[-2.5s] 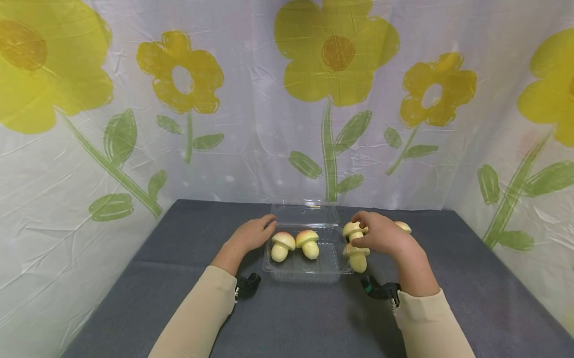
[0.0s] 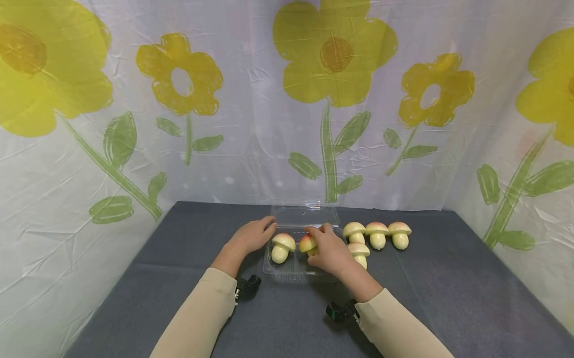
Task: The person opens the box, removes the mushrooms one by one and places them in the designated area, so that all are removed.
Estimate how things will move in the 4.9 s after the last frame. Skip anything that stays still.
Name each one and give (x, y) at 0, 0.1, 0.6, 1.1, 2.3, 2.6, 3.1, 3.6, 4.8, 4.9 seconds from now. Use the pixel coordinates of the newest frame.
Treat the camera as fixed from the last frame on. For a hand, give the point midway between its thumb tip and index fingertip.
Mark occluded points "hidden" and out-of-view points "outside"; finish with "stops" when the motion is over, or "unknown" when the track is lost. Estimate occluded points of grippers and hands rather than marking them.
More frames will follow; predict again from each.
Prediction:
cream toy mushroom with red-tinted cap: (309, 246) (309, 246) (312, 240) (316, 235) (341, 229) (355, 227) (372, 232) (381, 242) (381, 255) (380, 255)
right hand: (303, 242) (303, 244) (307, 241) (312, 235) (335, 226) (349, 225) (366, 228) (379, 238) (376, 253) (377, 252)

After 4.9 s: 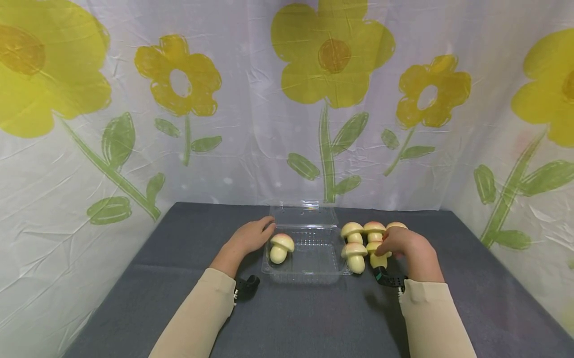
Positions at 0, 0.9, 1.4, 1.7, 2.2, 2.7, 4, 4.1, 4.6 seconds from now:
cream toy mushroom with red-tinted cap: (280, 248) (280, 248) (280, 248) (280, 248) (280, 248) (280, 256) (302, 245) (304, 243) (314, 240)
right hand: (376, 251) (355, 220) (318, 223) (299, 235) (287, 241) (279, 248) (299, 239) (301, 238) (310, 234)

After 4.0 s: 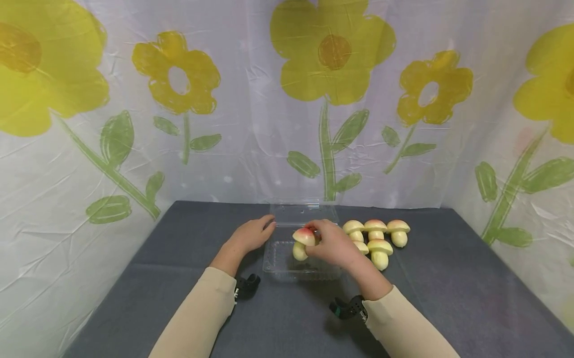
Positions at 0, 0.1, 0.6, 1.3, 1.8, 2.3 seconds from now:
cream toy mushroom with red-tinted cap: (302, 244) (304, 241) (314, 238) (331, 237) (348, 234) hidden
right hand: (300, 238) (301, 237) (310, 233) (324, 231) (339, 230) unknown

